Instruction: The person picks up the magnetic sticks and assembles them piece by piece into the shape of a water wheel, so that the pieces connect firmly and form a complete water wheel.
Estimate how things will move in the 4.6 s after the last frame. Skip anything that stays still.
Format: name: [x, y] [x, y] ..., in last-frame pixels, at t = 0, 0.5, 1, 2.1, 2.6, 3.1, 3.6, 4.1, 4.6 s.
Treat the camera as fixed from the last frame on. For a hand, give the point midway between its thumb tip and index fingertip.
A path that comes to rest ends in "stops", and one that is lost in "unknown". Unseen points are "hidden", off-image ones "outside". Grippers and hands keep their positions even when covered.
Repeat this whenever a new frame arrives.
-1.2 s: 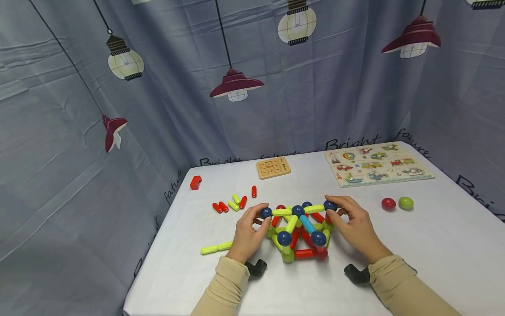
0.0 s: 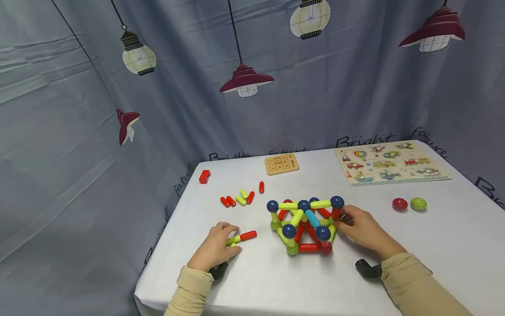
red magnetic stick: [249, 235] [258, 216] [261, 209] [260, 210] [260, 210] [260, 210] [260, 208] [263, 208] [294, 227]
lime green magnetic stick: hidden hidden [247, 226] [272, 223] [280, 219] stops
lime green magnetic stick: [234, 240] [248, 220] [249, 214] [246, 217] stops
left hand: [244, 241] [255, 222] [251, 226] [278, 225] [287, 226] unknown

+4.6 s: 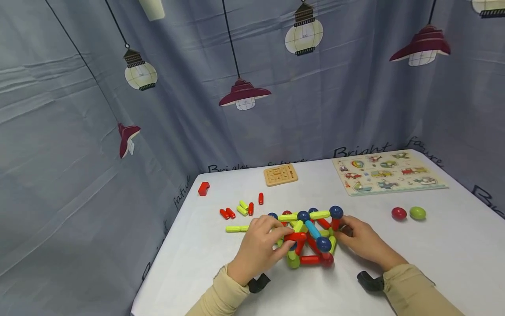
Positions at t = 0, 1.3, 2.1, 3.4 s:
red magnetic stick: [294, 237] [308, 243] [308, 243] hidden
lime green magnetic stick: [245, 228] [251, 229] [258, 204] [337, 228]
left hand: [296, 235] [255, 220] [272, 205] [350, 249]

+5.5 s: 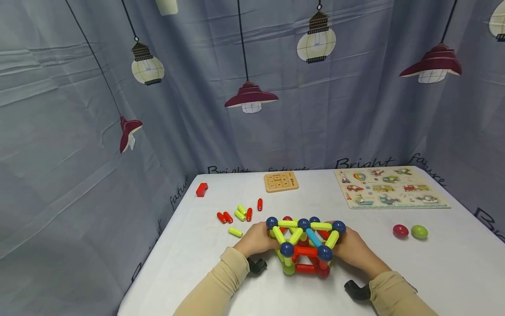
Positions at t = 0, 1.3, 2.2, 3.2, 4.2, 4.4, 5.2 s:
magnetic stick and ball wheel structure: [305, 246] [303, 233] stops
red magnetic stick: [305, 251] [302, 267] stops
lime green magnetic stick: [279, 235] [277, 255] stops
lime green magnetic stick: [332, 240] [329, 261] stops
lime green magnetic stick: [236, 233] [236, 233] hidden [271, 218] [276, 223] [276, 223] [276, 236]
left hand: [286, 244] [284, 216] unknown

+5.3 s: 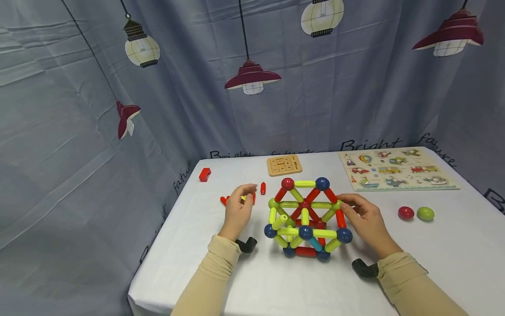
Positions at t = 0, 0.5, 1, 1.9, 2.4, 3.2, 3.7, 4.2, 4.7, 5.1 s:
red magnetic stick: [253, 198] [255, 199] [260, 199] [297, 221] stops
lime green magnetic stick: [242, 200] [242, 200] [242, 200] [242, 200] [242, 200] [247, 205] [250, 208] [252, 199] [306, 202] [327, 218]
left hand: [262, 194] [261, 205] [267, 199] [305, 223] [299, 221] [256, 199] [255, 208] [259, 200] [312, 204] [337, 218]

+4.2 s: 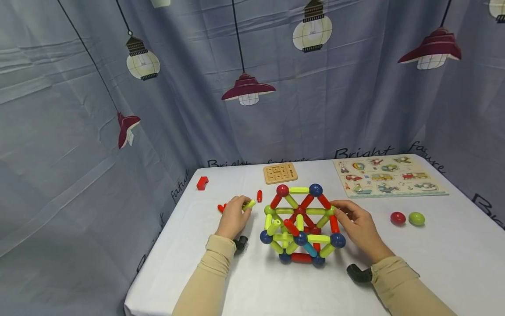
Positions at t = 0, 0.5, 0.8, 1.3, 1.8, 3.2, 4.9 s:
lime green magnetic stick: [249, 205] [300, 207] [320, 222] [312, 228] stops
lime green magnetic stick: [244, 202] [244, 202] [244, 202] [244, 202] [244, 202] [285, 190] [330, 228]
left hand: [256, 206] [306, 208] [330, 222] [318, 232] [255, 184] [297, 190] [274, 205]

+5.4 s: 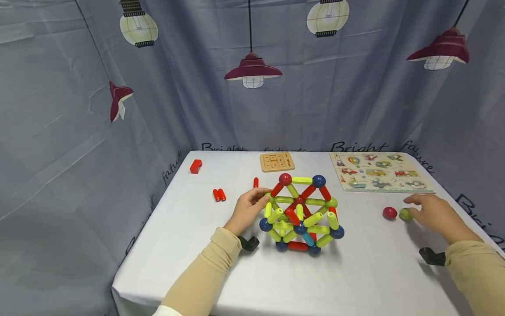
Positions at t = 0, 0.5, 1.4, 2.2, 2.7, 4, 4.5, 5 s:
green magnetic ball: [406, 214] [395, 193] [324, 208] stops
red magnetic ball: [389, 213] [389, 213] [389, 213] [383, 218] [380, 220] [284, 207] stops
left hand: [276, 195] [276, 194] [275, 195] [276, 195] [276, 196] [276, 196] [275, 197] [234, 187]
right hand: [411, 211] [391, 200] [324, 216] [376, 190] [382, 222] [287, 215] unknown

